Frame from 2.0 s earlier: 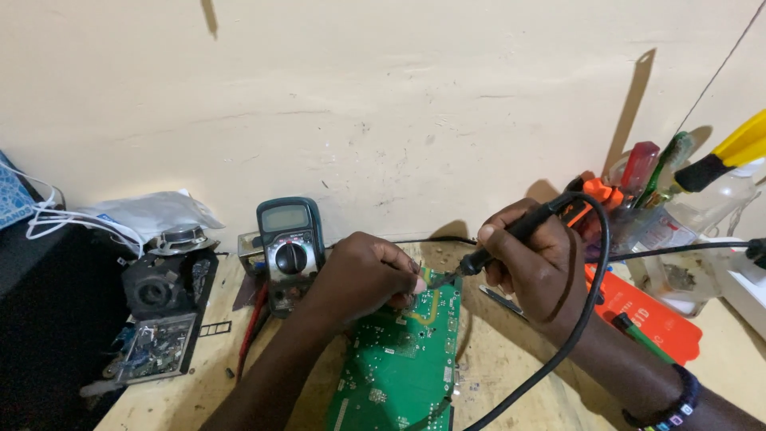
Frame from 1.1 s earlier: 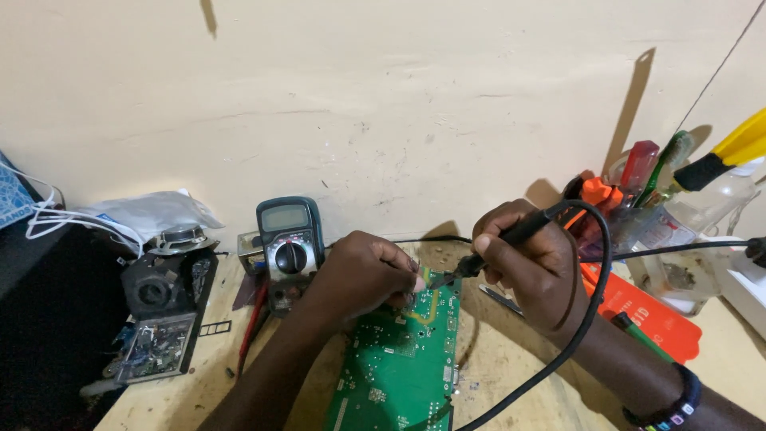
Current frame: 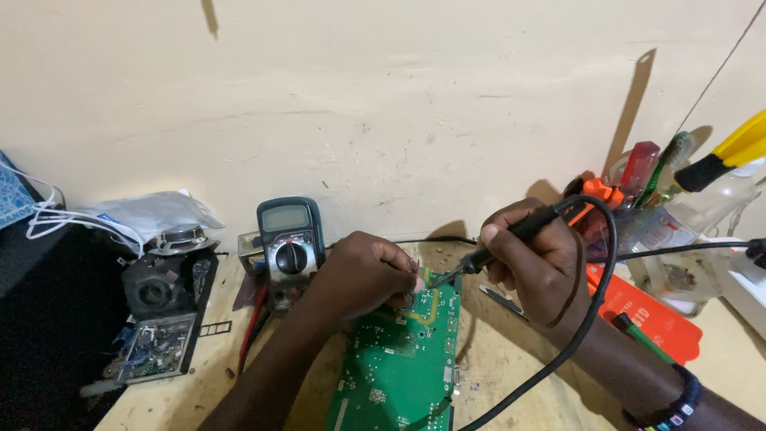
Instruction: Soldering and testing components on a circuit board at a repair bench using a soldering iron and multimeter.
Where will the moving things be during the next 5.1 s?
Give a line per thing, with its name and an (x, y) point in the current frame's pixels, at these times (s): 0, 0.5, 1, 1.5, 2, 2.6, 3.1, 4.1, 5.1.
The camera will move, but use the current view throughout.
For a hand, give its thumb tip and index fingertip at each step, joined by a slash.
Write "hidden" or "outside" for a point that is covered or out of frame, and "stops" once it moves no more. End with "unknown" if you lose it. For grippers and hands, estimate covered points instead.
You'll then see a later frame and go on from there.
black soldering iron: (507, 237) (498, 249) (496, 251) (498, 250) (507, 240) (506, 240) (505, 238) (504, 240) (500, 249)
right hand: (489, 232)/(488, 242) (478, 239)/(479, 250) (477, 242)/(481, 253) (479, 241)/(483, 251) (491, 233)/(490, 243) (487, 233)/(487, 243) (487, 235)/(488, 243) (487, 240)/(488, 247) (482, 245)/(484, 252)

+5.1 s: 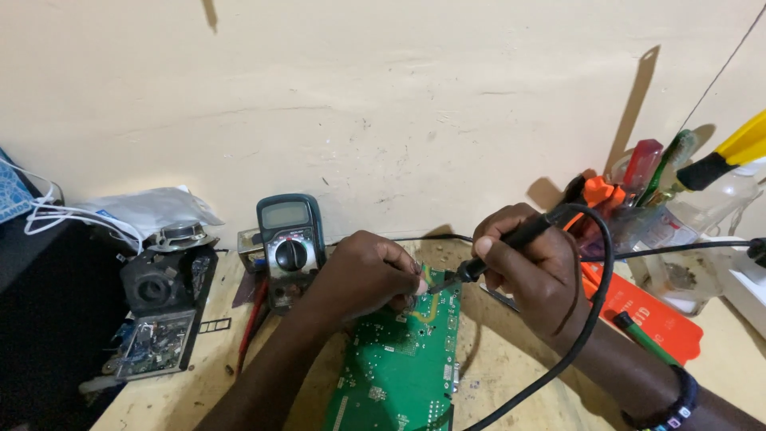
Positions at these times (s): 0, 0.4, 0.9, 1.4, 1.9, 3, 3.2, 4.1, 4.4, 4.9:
right hand: (483, 243)/(485, 249) (480, 243)/(482, 249) (482, 241)/(485, 248) (491, 236)/(492, 243) (487, 239)/(487, 244) (494, 231)/(494, 238) (492, 233)/(492, 241) (489, 234)/(487, 242) (492, 232)/(491, 240) (494, 230)/(494, 237)

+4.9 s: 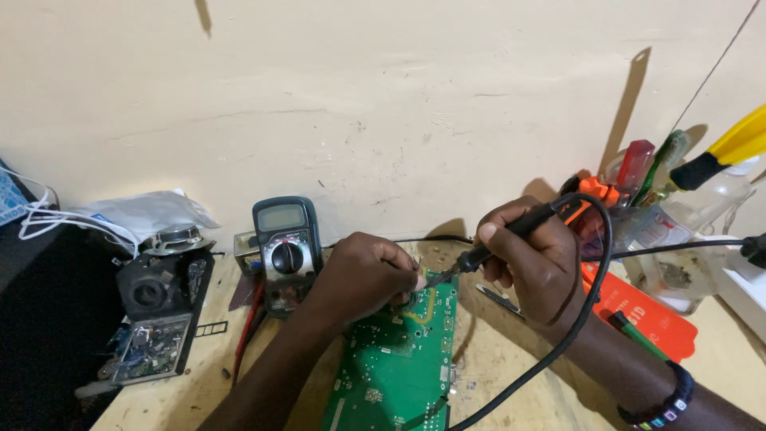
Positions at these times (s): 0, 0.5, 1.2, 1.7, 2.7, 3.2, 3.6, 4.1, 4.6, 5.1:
black soldering iron: (505, 236) (500, 240) (501, 238) (495, 248) (501, 242) (519, 222) (377, 178) (200, 237) (193, 244) (192, 235)
piece of solder wire: hidden hidden hidden hidden (410, 254) (401, 245) (418, 244) (432, 242) (422, 247) (413, 251)
left hand: (410, 282)/(416, 285) (411, 282)/(418, 284) (412, 282)/(417, 284) (412, 282)/(418, 284) (408, 272)/(410, 275) (403, 266)/(408, 261) (402, 248)/(409, 233) (433, 264)/(435, 260) (422, 264)/(417, 267) (415, 262)/(408, 278)
right hand: (489, 230)/(490, 237) (485, 235)/(483, 242) (484, 235)/(485, 243) (477, 241)/(479, 248) (480, 238)/(482, 247) (507, 216)/(507, 217) (331, 192)/(345, 184) (177, 255)/(192, 256) (171, 254)/(192, 262) (162, 256)/(186, 279)

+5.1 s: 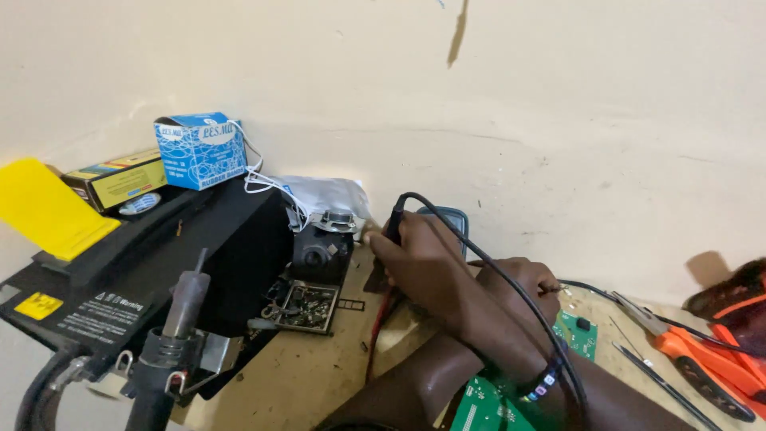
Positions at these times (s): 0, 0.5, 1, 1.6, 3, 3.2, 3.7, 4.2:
black soldering iron: (394, 224) (567, 221) (611, 243) (706, 263) (667, 288) (667, 289) (667, 292) (660, 295)
left hand: (561, 299)/(548, 312) (552, 299)/(550, 299) (560, 297)/(566, 293) (544, 289)/(557, 289) (566, 312)/(563, 315) stops
right hand: (370, 235)/(377, 259) (586, 185)/(589, 211) (627, 217)/(631, 238) (688, 269)/(708, 253) (651, 305)/(668, 276) (647, 304)/(666, 276) (641, 304)/(661, 279) (636, 306)/(653, 279)

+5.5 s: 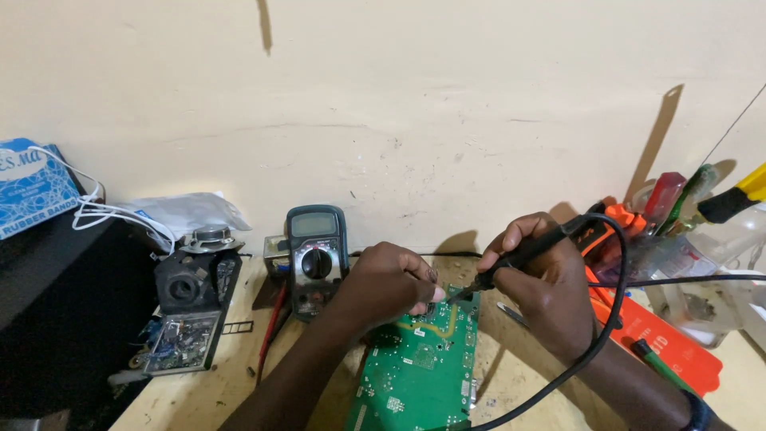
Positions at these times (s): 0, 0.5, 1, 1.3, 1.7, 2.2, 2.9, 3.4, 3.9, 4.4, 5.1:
black soldering iron: (516, 259) (515, 259) (515, 258) (514, 258) (531, 248) (529, 249) (529, 247) (523, 251) (520, 253) (521, 253) (485, 121)
left hand: (440, 293)/(436, 297) (442, 293)/(437, 295) (441, 293)/(435, 297) (441, 293)/(436, 298) (440, 292)/(438, 296) (440, 293)/(437, 295) (439, 301)/(442, 297) (439, 302)/(442, 299) (437, 301)/(440, 302) (434, 295)/(438, 297) (449, 278)/(454, 279)
right hand: (496, 271)/(507, 248) (494, 269)/(507, 249) (495, 271)/(507, 249) (496, 272)/(508, 248) (515, 267)/(529, 237) (513, 265)/(528, 239) (507, 260)/(519, 231) (502, 266)/(512, 236) (503, 269)/(512, 240) (503, 269)/(514, 241) (437, 128)/(480, 103)

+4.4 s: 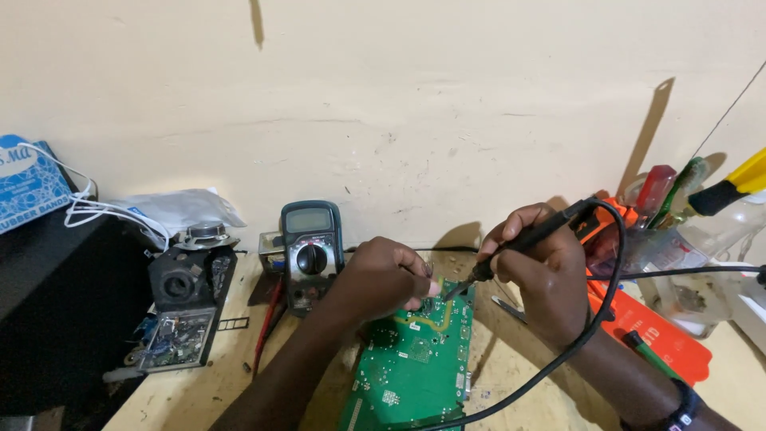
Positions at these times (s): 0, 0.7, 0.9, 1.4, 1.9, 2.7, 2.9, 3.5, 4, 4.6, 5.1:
black soldering iron: (513, 247) (475, 114) outside (142, 264) (150, 305) (143, 321) stops
green circuit board: (414, 360) (414, 360) (414, 360) (414, 360) (414, 360) (414, 360) (414, 360) (414, 360) (414, 360) (418, 357) (423, 347)
piece of solder wire: (429, 269) hidden hidden hidden hidden (421, 229) (399, 158) (278, 317) (248, 333) stops
left hand: (428, 289)/(431, 291) (442, 272)/(448, 273) (443, 277)/(452, 270) (441, 265)/(448, 257) (433, 262)/(435, 249) (419, 233)/(402, 212) (418, 237)/(410, 264) (425, 260)/(429, 274) (426, 269)/(417, 275) (430, 258)/(430, 260) (417, 261)/(436, 228)
right hand: (495, 262)/(506, 234) (427, 121)/(469, 95) outside/(60, 6) (86, 290)/(96, 281) (169, 296)/(143, 287) (432, 205)/(423, 204) (409, 161)/(406, 153) (289, 278)/(268, 282) (466, 263)/(454, 255) (462, 278)/(447, 281) (452, 269)/(436, 268)

